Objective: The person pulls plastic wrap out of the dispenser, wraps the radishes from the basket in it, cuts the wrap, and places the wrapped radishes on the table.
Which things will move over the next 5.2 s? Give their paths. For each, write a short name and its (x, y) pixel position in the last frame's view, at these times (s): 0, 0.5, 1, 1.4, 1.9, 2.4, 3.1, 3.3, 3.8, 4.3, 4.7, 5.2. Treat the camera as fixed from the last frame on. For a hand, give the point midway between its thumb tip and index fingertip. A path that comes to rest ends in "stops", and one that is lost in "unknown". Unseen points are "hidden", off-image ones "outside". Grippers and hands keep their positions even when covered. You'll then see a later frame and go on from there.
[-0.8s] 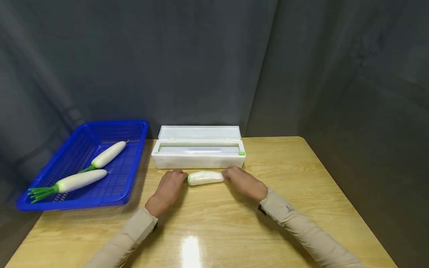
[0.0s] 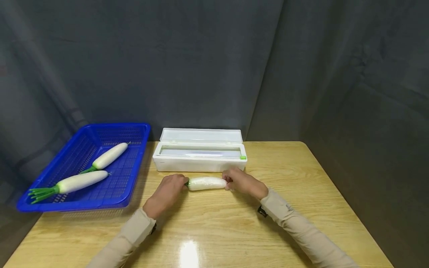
white radish wrapped in plastic: (205, 183) (203, 185) (201, 186) (203, 186) (213, 178) (229, 164) (261, 151) (267, 152) (269, 157) (266, 160) (266, 161) (274, 164)
left hand: (187, 192) (187, 193) (189, 181) (180, 171) (171, 160) (167, 157) stops
right hand: (230, 188) (213, 190) (211, 190) (217, 191) (225, 183) (239, 169) (269, 156) (274, 157) (277, 164) (274, 164) (273, 164) (260, 156)

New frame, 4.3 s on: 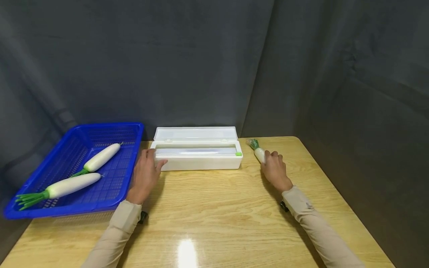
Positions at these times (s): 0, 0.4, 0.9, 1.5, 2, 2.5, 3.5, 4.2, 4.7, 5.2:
left hand: (161, 156) (161, 156) (161, 156) (165, 156) (163, 154) (162, 153) (162, 151) (161, 150) (159, 150) (157, 148)
right hand: (269, 160) (268, 160) (255, 152) (233, 155) (230, 155) (229, 156) (231, 151) (231, 151) stops

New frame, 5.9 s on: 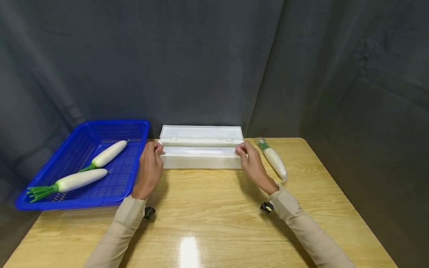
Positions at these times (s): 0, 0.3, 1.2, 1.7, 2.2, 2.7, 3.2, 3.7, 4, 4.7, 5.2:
left hand: (161, 147) (160, 147) (158, 149) (157, 149) (155, 149) (154, 149) (153, 150) (152, 149) (152, 148) (150, 147) (148, 146)
right hand: (239, 151) (240, 151) (242, 152) (243, 153) (244, 153) (246, 153) (247, 153) (248, 152) stops

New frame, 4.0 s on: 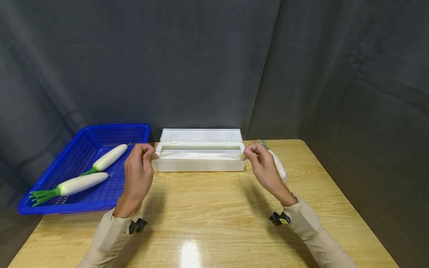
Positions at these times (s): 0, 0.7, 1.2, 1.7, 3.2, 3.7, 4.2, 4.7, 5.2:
sheet of clear plastic wrap: (200, 155) (201, 155) (201, 155) (200, 156) (199, 158) (200, 163) (202, 177) (202, 184) (201, 186)
left hand: (152, 151) (151, 150) (149, 149) (147, 149) (145, 152) (151, 161) (162, 188) (167, 204) (170, 211)
right hand: (248, 153) (249, 153) (250, 153) (250, 155) (252, 163) (252, 172) (247, 191) (244, 207) (242, 213)

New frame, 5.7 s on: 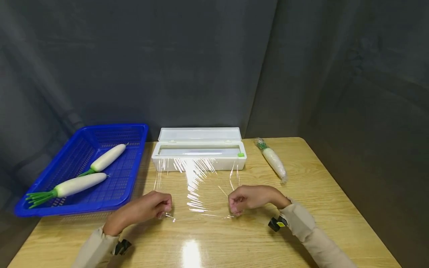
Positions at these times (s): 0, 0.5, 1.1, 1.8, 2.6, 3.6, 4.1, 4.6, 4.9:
left hand: (170, 213) (169, 215) (171, 222) (171, 222) (171, 219) (172, 211) (167, 194) (151, 179) (142, 174)
right hand: (237, 215) (234, 217) (235, 219) (234, 213) (231, 186) (241, 155) stops

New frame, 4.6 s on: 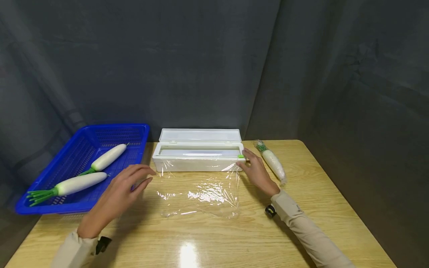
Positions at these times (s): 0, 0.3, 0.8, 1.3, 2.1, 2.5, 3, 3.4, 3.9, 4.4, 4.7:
white radish with green stalks: (73, 185) (73, 185) (73, 185) (73, 185) (73, 185) (79, 183) (79, 183) (78, 183) (78, 182) (83, 173) (93, 169)
left hand: (152, 179) (143, 174) (131, 171) (113, 171) (92, 174) (86, 176) (78, 184) (78, 185) (79, 183) (88, 173) (96, 167)

